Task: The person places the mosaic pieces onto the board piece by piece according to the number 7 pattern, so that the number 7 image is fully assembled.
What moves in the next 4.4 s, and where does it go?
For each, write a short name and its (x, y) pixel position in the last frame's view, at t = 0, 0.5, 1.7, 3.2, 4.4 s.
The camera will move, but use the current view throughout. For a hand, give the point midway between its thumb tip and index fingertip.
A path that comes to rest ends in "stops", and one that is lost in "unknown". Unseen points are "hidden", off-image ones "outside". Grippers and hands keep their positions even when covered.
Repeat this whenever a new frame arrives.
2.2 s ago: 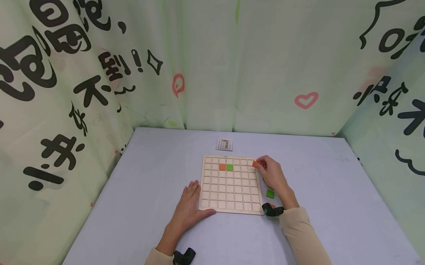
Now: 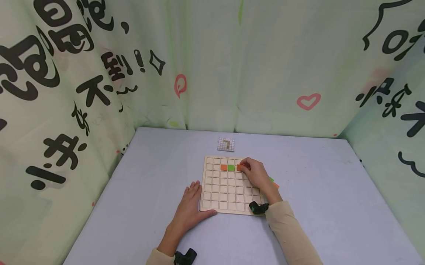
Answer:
right hand: (245, 165) (244, 166) (243, 166) (247, 167) (260, 170)

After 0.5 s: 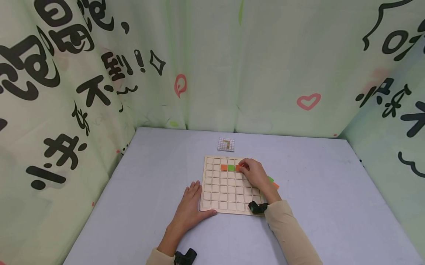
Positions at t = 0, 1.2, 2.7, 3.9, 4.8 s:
right hand: (244, 166) (243, 166) (247, 167) (261, 170) (270, 175)

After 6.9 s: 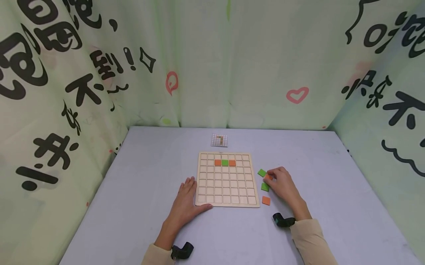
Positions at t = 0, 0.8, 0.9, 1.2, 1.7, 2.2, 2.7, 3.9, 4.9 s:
green square mosaic tile: (262, 173) (261, 172) (261, 173) (260, 171) (256, 166) (249, 165) (243, 166) (235, 168) (233, 170)
right hand: (271, 175) (267, 172) (267, 172) (267, 170) (262, 165) (255, 163) (250, 163) (241, 165) (238, 166)

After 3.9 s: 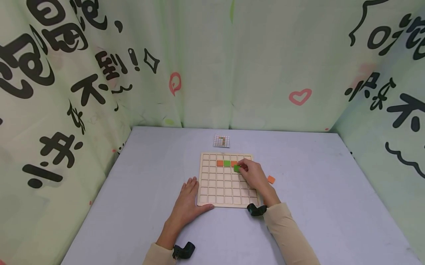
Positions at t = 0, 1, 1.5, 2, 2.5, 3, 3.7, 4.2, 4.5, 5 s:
right hand: (243, 165) (240, 167) (240, 168) (240, 169) (241, 169) (243, 168) (248, 168) (254, 169) (257, 170) (264, 172)

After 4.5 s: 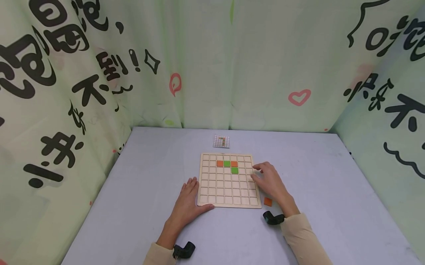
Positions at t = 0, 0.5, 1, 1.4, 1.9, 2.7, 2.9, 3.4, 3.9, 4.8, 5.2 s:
orange square mosaic tile: (271, 180) (271, 180) (271, 180) (271, 180) (271, 179) (272, 179) (271, 178) (271, 177) (267, 173) (256, 172) (249, 173)
right hand: (257, 170) (264, 172) (269, 174) (273, 176) (275, 177) (276, 178) (275, 177) (275, 175) (271, 172) (260, 170) (254, 170)

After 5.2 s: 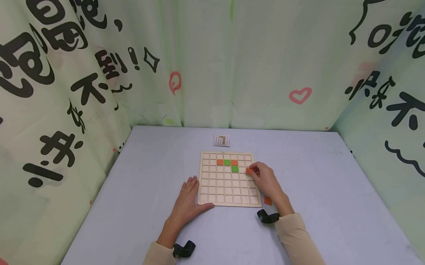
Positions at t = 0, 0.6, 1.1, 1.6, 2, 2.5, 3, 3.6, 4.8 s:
orange square mosaic tile: (250, 172) (243, 173) (239, 174) (236, 176) stops
right hand: (254, 169) (248, 170) (244, 172) (241, 173) (241, 174) (240, 174) (240, 174) (243, 172) (249, 171)

